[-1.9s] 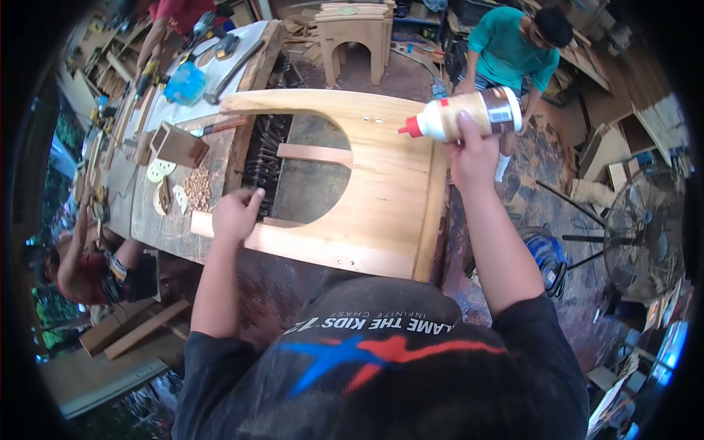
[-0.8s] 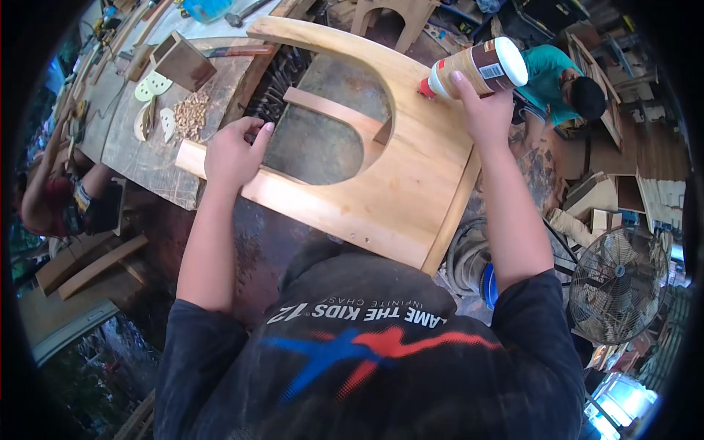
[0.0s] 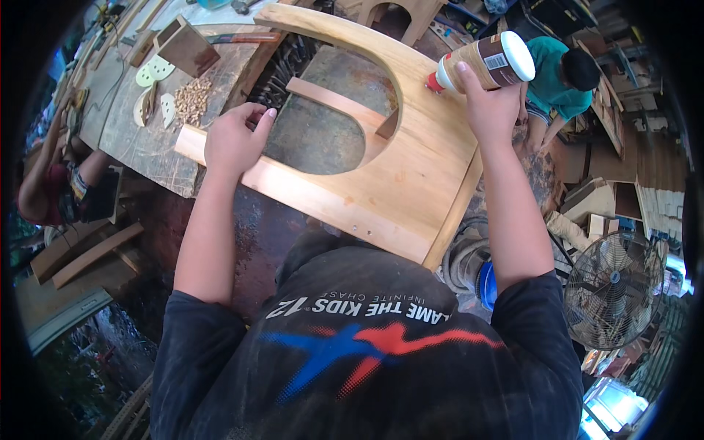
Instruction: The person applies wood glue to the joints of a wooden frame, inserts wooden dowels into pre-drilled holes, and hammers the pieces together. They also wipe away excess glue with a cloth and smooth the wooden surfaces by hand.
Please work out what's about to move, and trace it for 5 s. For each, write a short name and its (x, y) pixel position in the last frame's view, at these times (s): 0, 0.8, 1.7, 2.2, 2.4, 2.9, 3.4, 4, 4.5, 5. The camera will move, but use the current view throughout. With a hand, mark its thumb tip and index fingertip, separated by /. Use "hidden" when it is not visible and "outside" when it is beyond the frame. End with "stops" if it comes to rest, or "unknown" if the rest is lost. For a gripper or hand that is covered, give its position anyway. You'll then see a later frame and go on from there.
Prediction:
white glue bottle with red nozzle: (484, 64) (483, 68) (450, 108) (231, 125) (168, 149) (119, 143) stops
left hand: (273, 109)/(263, 110) (271, 109)/(261, 111) (268, 116)/(261, 112) (279, 155)/(240, 98) (207, 158)/(187, 129) (146, 132)/(130, 133) (185, 148)/(164, 142) (207, 72)/(181, 49) (202, 57)/(176, 45) (202, 62)/(183, 51)
right hand: (457, 62)/(491, 54) (451, 71)/(482, 58) (444, 97)/(424, 85) (277, 98)/(254, 103) (224, 126)/(213, 135) (260, 140)/(260, 134) (328, 145)/(342, 126) (290, 195)/(311, 172) (287, 195)/(305, 173) (284, 185)/(302, 164)

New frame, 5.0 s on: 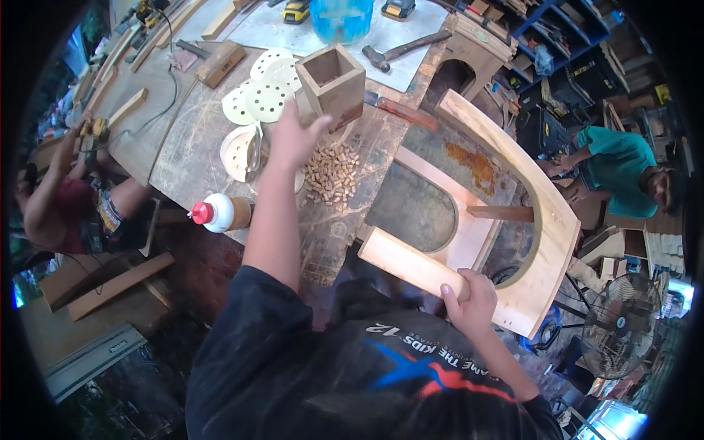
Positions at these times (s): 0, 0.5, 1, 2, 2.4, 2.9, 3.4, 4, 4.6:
small open-top wooden box: (331, 86) (329, 89) (329, 89) (329, 89) (329, 89) (329, 89) (346, 121) (383, 98) (355, 71)
pile of short wooden dowels: (332, 174) (332, 172) (344, 161) (305, 152) (304, 165) (274, 159) stops
left hand: (326, 117)/(293, 91) (365, 184)/(353, 158) (328, 142)/(320, 141) (325, 140)/(322, 136) (341, 167)/(326, 142) (331, 117)/(292, 92) (354, 143)/(301, 98) (348, 163)/(282, 125) (344, 160)/(286, 133)
right hand: (446, 286)/(462, 269) (445, 277)/(460, 262) (443, 280)/(459, 262) (441, 283)/(456, 265) (444, 282)/(459, 265) (442, 281)/(458, 263) (456, 245)/(460, 230) (422, 79)/(411, 78) (379, 45)/(387, 39)

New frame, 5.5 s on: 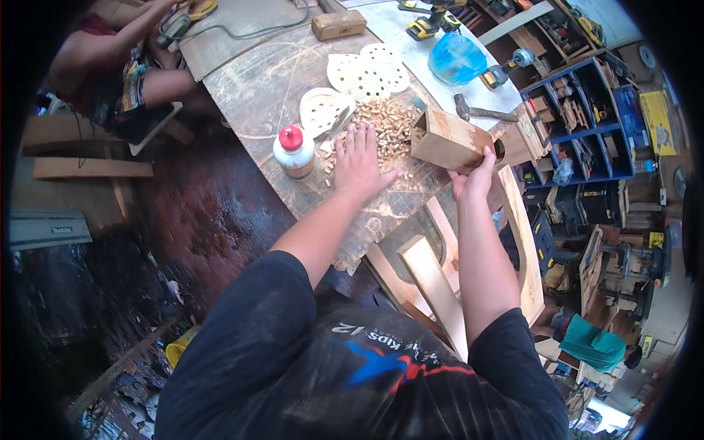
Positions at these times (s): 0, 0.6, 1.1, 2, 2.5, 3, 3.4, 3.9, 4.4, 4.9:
small open-top wooden box: (451, 142) (458, 164) (448, 161) (460, 136) (468, 142) stops
small handful of wooden dowels: hidden hidden hidden hidden hidden (413, 131) (424, 131) (471, 265) (505, 309) (497, 328)
right hand: (485, 142)/(479, 144) (480, 168)/(460, 156) (477, 159)/(458, 156) (467, 151)/(466, 145) (405, 136)/(414, 123) (403, 136)/(411, 127) (421, 134)/(431, 123) (468, 266)/(478, 254) (502, 318)/(518, 309) (496, 339)/(508, 330)

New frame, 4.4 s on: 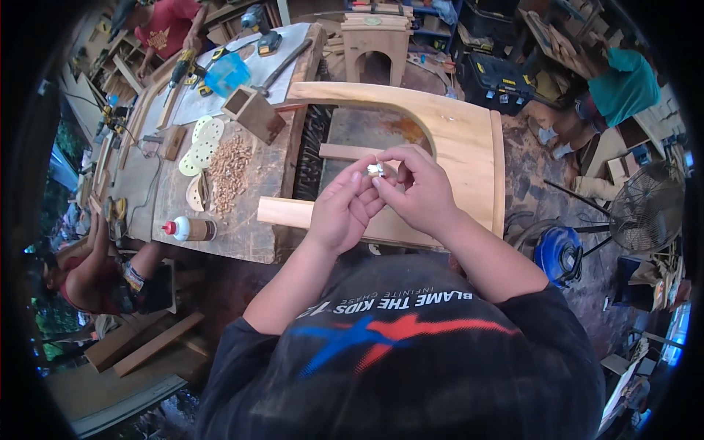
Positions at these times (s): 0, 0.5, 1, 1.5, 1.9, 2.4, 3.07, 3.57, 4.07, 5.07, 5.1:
small handful of wooden dowels: (375, 169) (408, 189) (404, 193) (357, 177) (366, 177) (367, 176) (370, 174) (391, 180) (402, 190) stops
left hand: (355, 170)/(375, 153) (394, 185)/(404, 173) (391, 186)/(400, 179) (356, 171)/(356, 165) (365, 173)/(364, 165) (365, 173)/(365, 166) (366, 172)/(365, 164) (385, 176)/(391, 168) (393, 183)/(403, 175) (399, 182)/(402, 173) (399, 183)/(402, 173)
right hand: (379, 180)/(382, 154) (418, 200)/(418, 180) (419, 197)/(417, 189) (442, 112)/(443, 108) (442, 110)/(443, 107) (447, 109)/(444, 106) (446, 112)/(447, 106) (417, 166)/(416, 158) (409, 185)/(404, 177) (453, 112)/(456, 109) (451, 113)/(454, 109)

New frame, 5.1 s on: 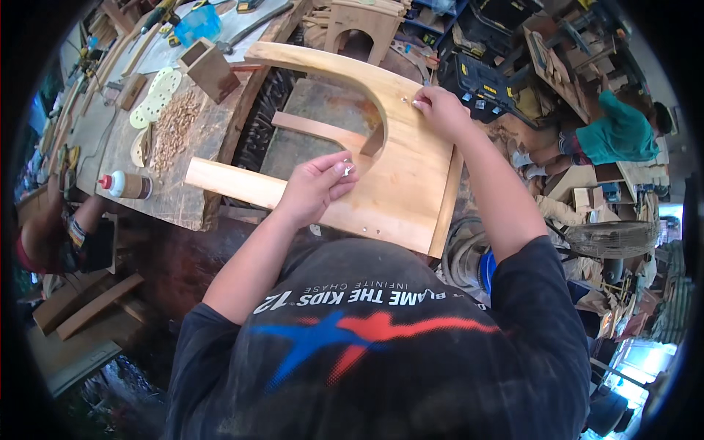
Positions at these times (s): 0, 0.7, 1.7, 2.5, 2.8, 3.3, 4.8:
right hand: (416, 99)/(421, 96) (416, 99)/(423, 96) (353, 175)/(352, 163) (378, 225)/(379, 220) (376, 227)/(377, 223) (380, 229)/(380, 227) (358, 181)/(354, 170)

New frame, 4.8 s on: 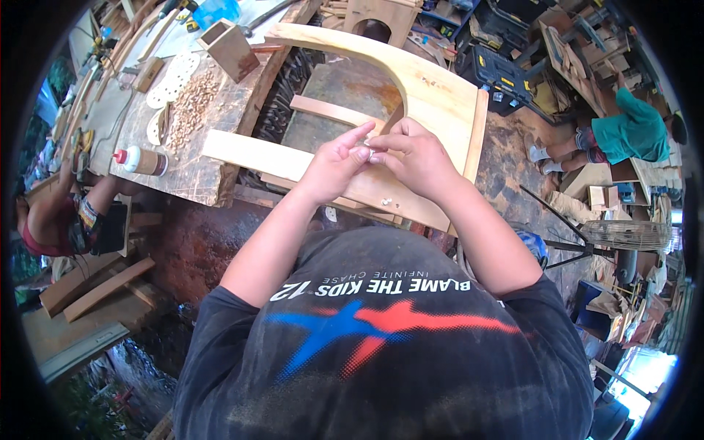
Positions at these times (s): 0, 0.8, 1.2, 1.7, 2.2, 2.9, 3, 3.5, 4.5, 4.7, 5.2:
small handful of wooden dowels: (367, 144) (399, 207) (396, 203) (400, 204) (396, 205) (396, 205) (396, 206) hidden hidden hidden hidden
left hand: (367, 143)/(372, 121) (342, 119)/(365, 116) (341, 119)/(363, 117) unknown
right hand: (378, 155)/(374, 144) (406, 206)/(408, 199) (400, 207)/(405, 203) (403, 207)/(405, 204) (406, 206)/(401, 201) (399, 208)/(401, 202) (398, 209)/(400, 201) (415, 200)/(415, 184) (224, 186)/(236, 179) (235, 189)/(244, 183) (232, 209)/(238, 202)

